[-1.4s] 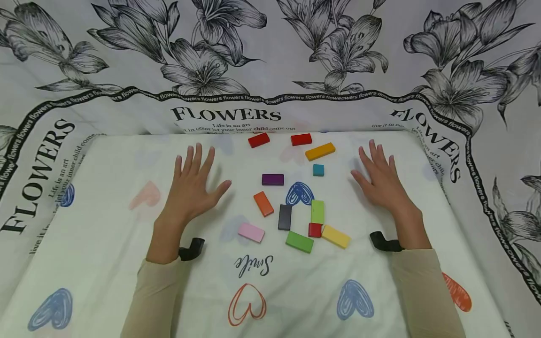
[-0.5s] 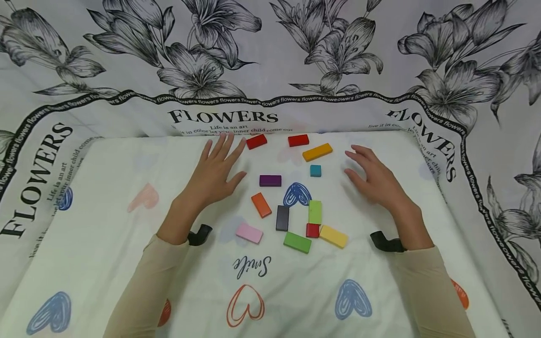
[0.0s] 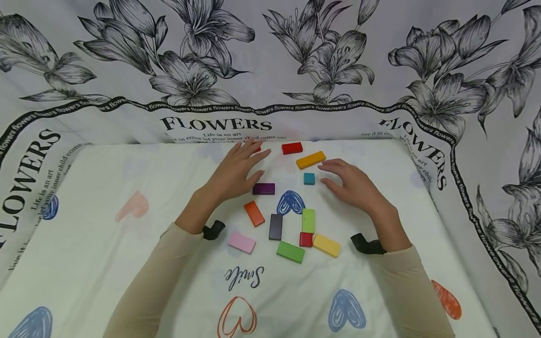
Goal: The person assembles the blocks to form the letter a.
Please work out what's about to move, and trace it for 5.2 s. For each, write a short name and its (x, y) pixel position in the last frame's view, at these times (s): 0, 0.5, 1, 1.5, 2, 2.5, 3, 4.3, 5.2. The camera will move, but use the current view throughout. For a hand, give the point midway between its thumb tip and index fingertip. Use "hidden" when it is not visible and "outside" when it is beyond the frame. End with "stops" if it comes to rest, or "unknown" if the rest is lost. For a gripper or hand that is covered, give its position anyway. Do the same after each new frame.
left hand: (261, 162) (284, 155) (304, 159) (306, 163) (304, 163) (301, 164) (309, 161) (307, 165) (308, 166)
right hand: (316, 174) (303, 176) (300, 180) (302, 185) (304, 187) (304, 186) (306, 185) (306, 182) (307, 179)

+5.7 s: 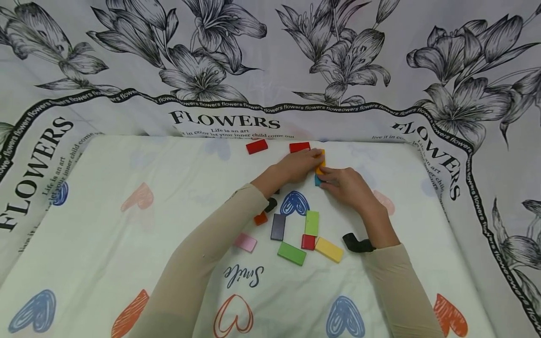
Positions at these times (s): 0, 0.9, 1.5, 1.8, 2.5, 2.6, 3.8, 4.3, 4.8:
left hand: (315, 166) (301, 152) (296, 149) (296, 148) (295, 151) (295, 151) (300, 152) (301, 151) (275, 149)
right hand: (313, 181) (318, 170) (314, 174) stops

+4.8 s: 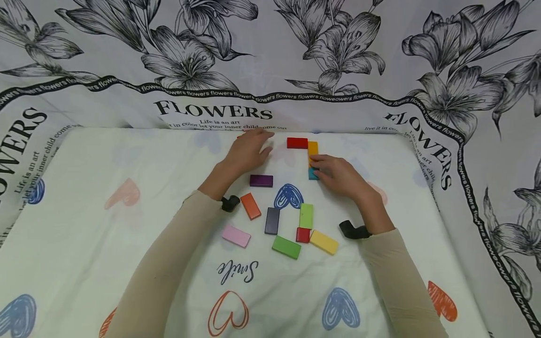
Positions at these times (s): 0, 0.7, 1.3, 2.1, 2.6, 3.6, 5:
red rectangular block: hidden (249, 139) (251, 139) (255, 145) (268, 144) (275, 144) (276, 145)
left hand: (268, 142) (242, 137) (242, 139) (246, 146) (260, 145) (263, 147) (265, 147)

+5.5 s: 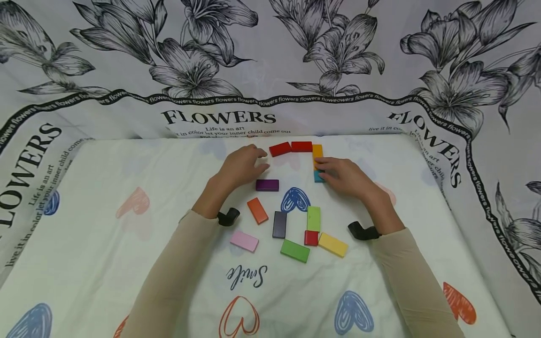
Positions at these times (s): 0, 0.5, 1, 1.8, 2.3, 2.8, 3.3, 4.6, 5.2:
light green block: (314, 219) (314, 219) (314, 219) (315, 216) (314, 212) (315, 209) (321, 195) (322, 190) (323, 190)
left hand: (261, 162) (261, 175) (290, 196) (310, 218) (309, 215) (309, 211) (316, 200) stops

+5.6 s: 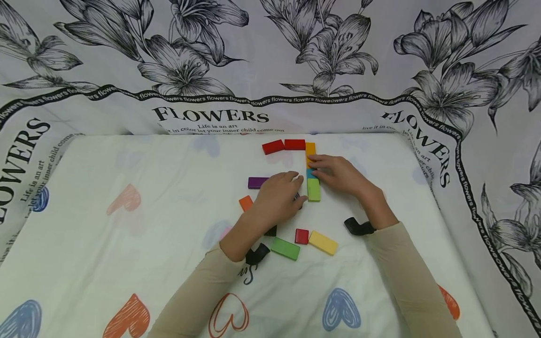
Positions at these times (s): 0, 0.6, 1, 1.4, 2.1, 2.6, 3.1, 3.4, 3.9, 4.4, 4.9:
purple block: (257, 182) (257, 182) (260, 182) (261, 182) (262, 181) (270, 179) (289, 173) (291, 174) (294, 174) stops
left hand: (300, 190) (258, 181) (252, 182) (249, 184) (249, 183) (257, 182) (276, 175) (280, 175) (284, 176) stops

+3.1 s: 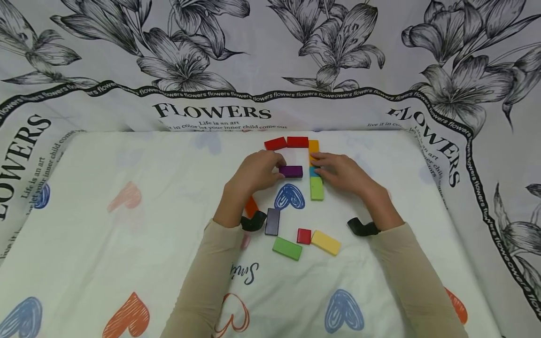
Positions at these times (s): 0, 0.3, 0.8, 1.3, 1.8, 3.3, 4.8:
left hand: (278, 173) (282, 173) (286, 174) (287, 174) (287, 174) (269, 182) (239, 211)

